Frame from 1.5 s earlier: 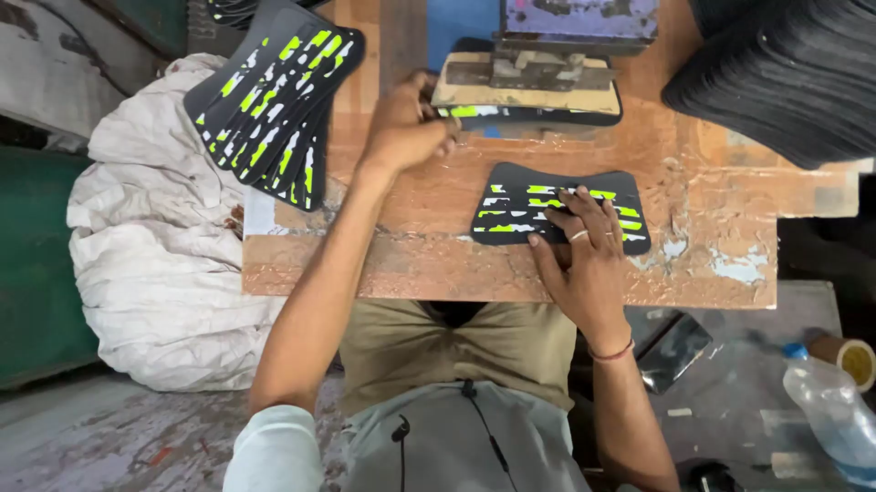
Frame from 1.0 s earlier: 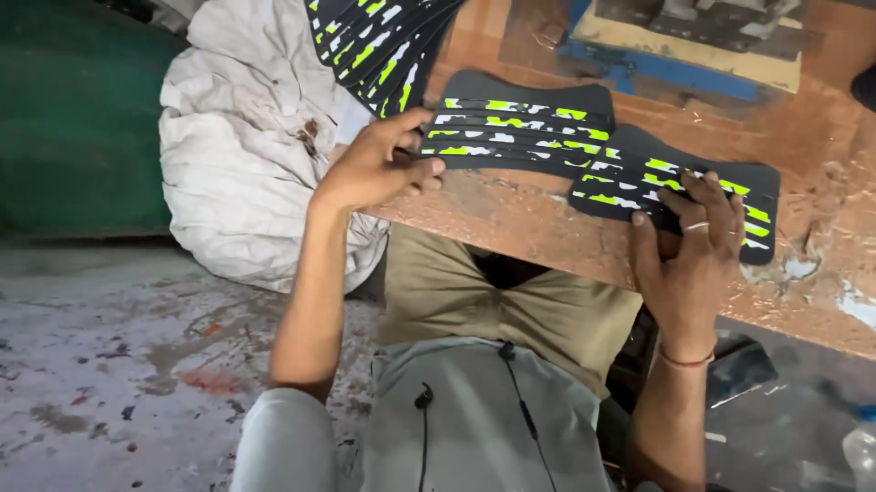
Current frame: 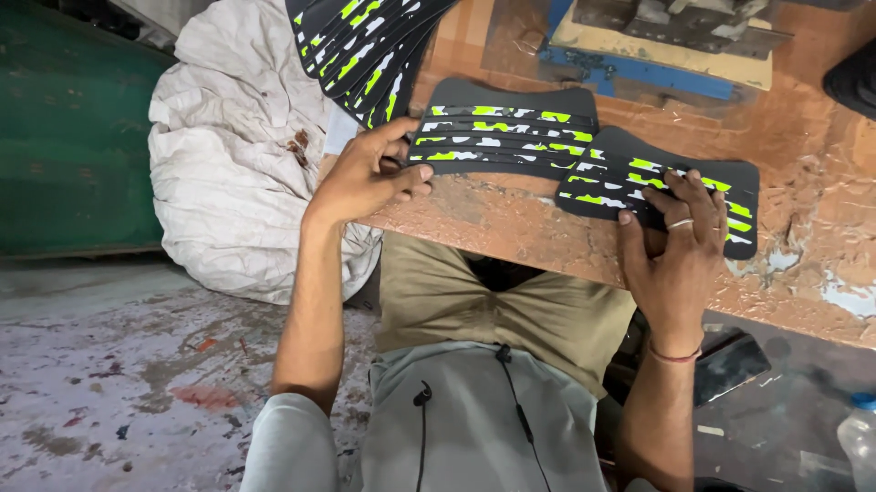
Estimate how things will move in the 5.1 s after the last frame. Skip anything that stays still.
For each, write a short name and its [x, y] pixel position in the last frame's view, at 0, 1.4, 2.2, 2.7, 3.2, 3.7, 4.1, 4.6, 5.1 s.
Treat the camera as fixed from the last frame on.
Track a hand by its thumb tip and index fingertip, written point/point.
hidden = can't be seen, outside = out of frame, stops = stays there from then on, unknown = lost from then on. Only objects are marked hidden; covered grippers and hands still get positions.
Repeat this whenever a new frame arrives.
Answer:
stack of black pads with green and white stripes: [356, 48] [356, 48] [390, 53] [351, 65] [381, 88] [436, 149] [413, 115] [429, 133] outside
black pad with green and white stripes: [502, 133] [512, 133] outside [346, 40] [386, 83] hidden hidden hidden hidden
black pad with green and white stripes: [658, 191] [658, 191] [658, 191] [658, 191] [658, 191] [658, 191] [658, 191] [658, 191] [683, 202]
left hand: [428, 172]/[435, 132] [440, 156]/[429, 149] [355, 51]/[330, 35] [311, 76]/[281, 45] [351, 128]/[313, 107] [340, 164]/[349, 134] [352, 140]/[321, 103] [383, 135]/[356, 108] [306, 30]/[285, 7]
right hand: [627, 215]/[648, 199] [672, 210]/[680, 220] [669, 208]/[674, 225] [667, 211]/[680, 223] [472, 238]/[483, 200] [473, 168]/[573, 49] [468, 125]/[493, 106] [474, 130]/[495, 91] [571, 203]/[603, 155]

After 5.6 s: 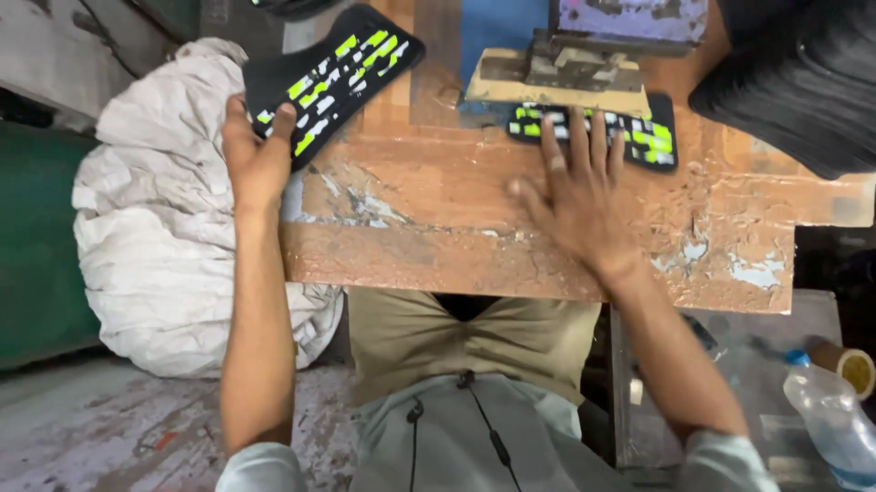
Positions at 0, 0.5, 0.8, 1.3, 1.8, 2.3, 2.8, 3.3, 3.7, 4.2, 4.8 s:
black pad with green and white stripes: [593, 133] [544, 122] [549, 120] [549, 120] [549, 120] [549, 120] [549, 120] [558, 109] [554, 112] [541, 106] [403, 229]
black pad with green and white stripes: hidden hidden hidden hidden outside [595, 215] [589, 204] [589, 204] [608, 178] [603, 184] [531, 125]
left hand: [288, 109]/[271, 95] [285, 112]/[259, 89] [278, 125]/[216, 93] [413, 198]/[410, 205] [417, 201]/[414, 210] [421, 196]/[416, 197] [426, 151]/[393, 103] [486, 106]/[482, 79] [452, 137]/[433, 99] [476, 106]/[455, 110] [363, 232]/[357, 230]
right hand: [513, 190]/[546, 123] [462, 177]/[484, 117] [500, 208]/[516, 149] [532, 269]/[549, 225] outside [547, 251]/[572, 210] [546, 236]/[574, 193] [534, 256]/[557, 208] [532, 240]/[567, 183] [533, 244]/[563, 190] [465, 184]/[482, 124]

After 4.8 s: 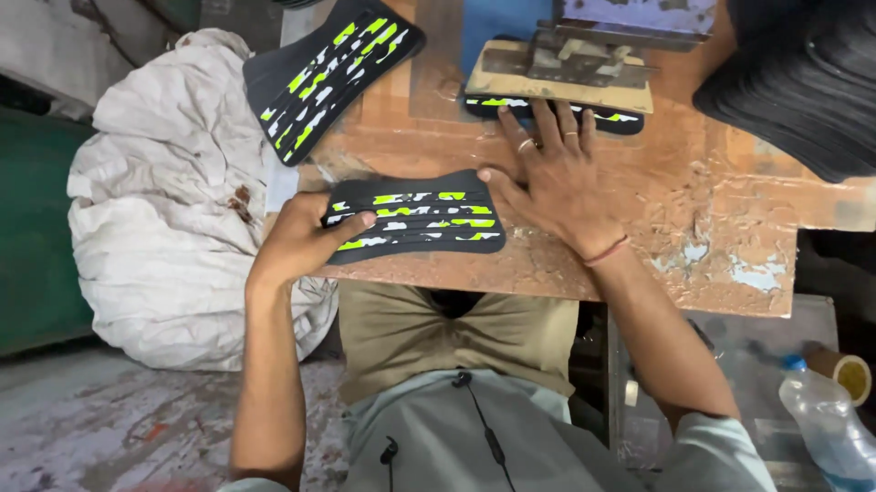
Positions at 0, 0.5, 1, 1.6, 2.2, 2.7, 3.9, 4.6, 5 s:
black pad with green and white stripes: [413, 217] [420, 207] [354, 122] [341, 53] [341, 53] [341, 53] [341, 53] hidden hidden
black pad with green and white stripes: [554, 112] [564, 106] [564, 106] [564, 106] [564, 106] [583, 96] [427, 205] [327, 46] [324, 60]
black pad with green and white stripes: hidden hidden hidden [608, 209] [602, 205] [602, 201] [566, 110] stops
black pad with green and white stripes: hidden hidden hidden hidden hidden hidden hidden outside [598, 216]
left hand: [371, 219]/[366, 216] [375, 213]/[375, 200] [298, 158]/[280, 146] [425, 178]/[413, 136] [463, 134]/[433, 79] [494, 79]/[495, 67] [373, 210]/[371, 204] [284, 89]/[248, 66] [403, 170]/[385, 134]
right hand: [480, 172]/[502, 109] [527, 247]/[545, 190] outside [562, 252]/[594, 207] [561, 239]/[586, 201] [525, 271]/[558, 209] [540, 257]/[567, 202] outside [560, 249]/[587, 210]

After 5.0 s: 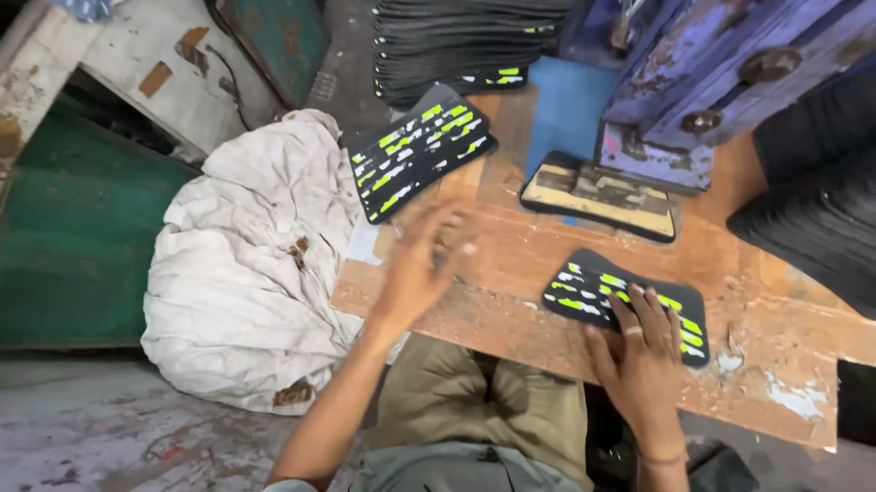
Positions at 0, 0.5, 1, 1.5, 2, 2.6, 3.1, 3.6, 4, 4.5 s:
black pad with green and white stripes: [597, 219] [597, 219] [612, 214] [470, 274] [472, 268] [467, 272] [430, 191] [432, 140] [443, 139] [431, 149]
black pad with green and white stripes: [626, 306] [638, 293] [631, 296] [617, 217] [601, 215] stops
black pad with green and white stripes: hidden hidden hidden hidden hidden hidden hidden hidden outside [626, 288]
left hand: [463, 241]/[454, 211] [513, 218]/[492, 176] [549, 206]/[547, 180] [425, 269]/[411, 274] [430, 280]/[436, 251] [423, 286]/[435, 250] [384, 211]/[379, 197] [424, 202]/[397, 112] [426, 200]/[410, 127] [486, 266]/[478, 214]
right hand: [589, 331]/[616, 300] [598, 317]/[623, 286] [572, 331]/[598, 288] [551, 251]/[585, 201] [525, 250]/[548, 213] [538, 245]/[560, 212] [566, 329]/[573, 289] [586, 339]/[603, 303] outside [597, 324]/[623, 292]

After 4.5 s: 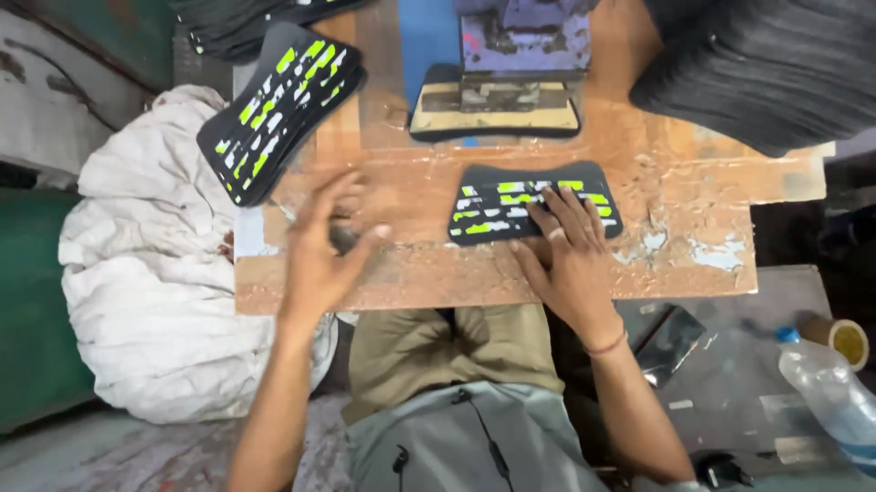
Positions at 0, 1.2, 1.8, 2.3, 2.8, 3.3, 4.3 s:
black pad with green and white stripes: [495, 131] [359, 212] [379, 213] [368, 213] [240, 84] [266, 116] [266, 116]
black pad with green and white stripes: [534, 204] [554, 163] [496, 128] [499, 134] [499, 134] [499, 134] [469, 145]
black pad with green and white stripes: hidden hidden hidden hidden outside [530, 209] [525, 210]
left hand: [382, 226]/[353, 172] [302, 269]/[305, 245] [325, 238]/[323, 235] [319, 239]/[318, 235] [218, 137]/[204, 111] [361, 206]/[349, 171] [400, 186]/[401, 146]
right hand: [517, 247]/[534, 206] [492, 244]/[520, 178] [445, 197]/[458, 138] [493, 270]/[505, 222] [810, 86]/[840, 41] [506, 250]/[522, 207] [482, 291]/[496, 231]

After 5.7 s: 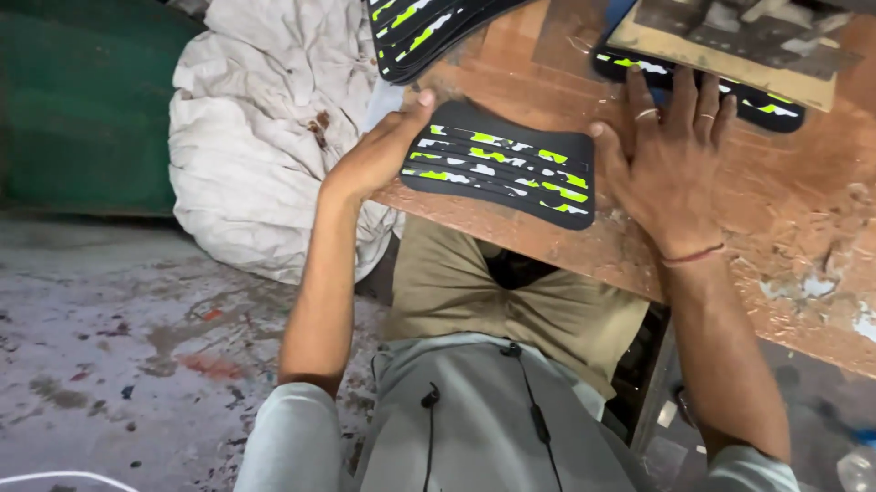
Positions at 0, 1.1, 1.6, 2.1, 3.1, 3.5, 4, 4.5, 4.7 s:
black pad with green and white stripes: [498, 164] [514, 186] stops
left hand: [425, 95]/[438, 146] [366, 142]/[381, 134] [421, 236]/[410, 209] [430, 217]/[415, 197] [526, 198]/[521, 171] [550, 50]/[548, 6] [551, 47]/outside [557, 26]/outside [558, 27]/outside
right hand: [594, 129]/[633, 79] [749, 215]/[731, 215] [801, 353]/[809, 350] [726, 305]/[767, 317] [748, 282]/[749, 279] [713, 254]/[721, 246] [657, 180]/[718, 119] [658, 178]/[707, 120] [658, 177]/[708, 121]

